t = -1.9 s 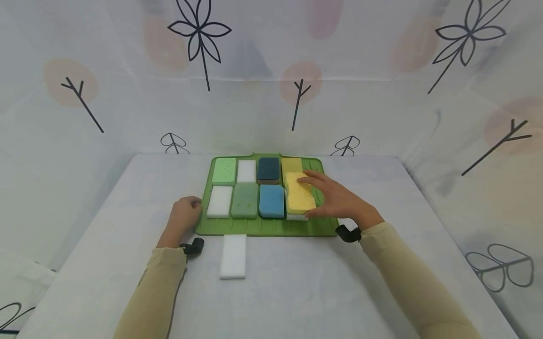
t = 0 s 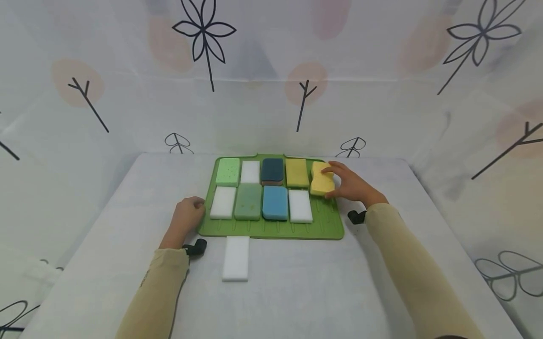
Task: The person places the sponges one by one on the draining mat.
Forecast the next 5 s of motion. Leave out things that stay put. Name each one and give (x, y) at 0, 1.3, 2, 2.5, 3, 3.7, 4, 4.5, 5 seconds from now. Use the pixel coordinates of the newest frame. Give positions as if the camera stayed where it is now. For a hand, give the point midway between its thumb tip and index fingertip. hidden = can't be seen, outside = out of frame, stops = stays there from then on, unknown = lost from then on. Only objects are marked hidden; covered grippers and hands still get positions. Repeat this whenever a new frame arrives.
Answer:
right hand: (332, 186) (329, 181) (329, 182) (325, 182) (313, 190) (292, 207) (284, 215) (269, 231) (257, 242)

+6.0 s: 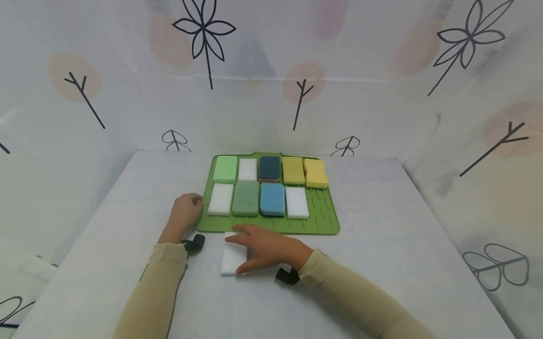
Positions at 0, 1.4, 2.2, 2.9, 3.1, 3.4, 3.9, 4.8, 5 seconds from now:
white rectangular sponge: (234, 253) (244, 250) (267, 234) (281, 225) (284, 223) (290, 219) (300, 211) (319, 204) (321, 204)
right hand: (238, 258) (247, 258) (272, 241) (287, 232) (290, 230) (296, 226) (306, 219) (325, 210) (327, 209)

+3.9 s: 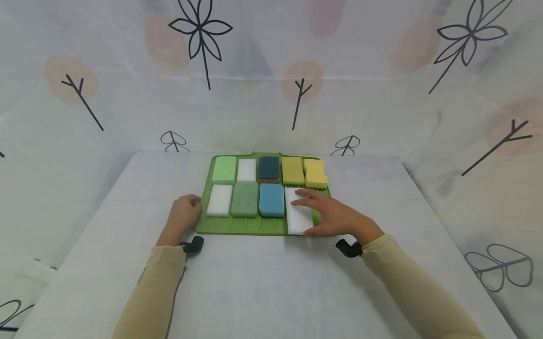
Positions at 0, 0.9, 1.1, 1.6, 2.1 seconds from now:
white rectangular sponge: (300, 212) (319, 204) stops
right hand: (306, 220) (325, 211) stops

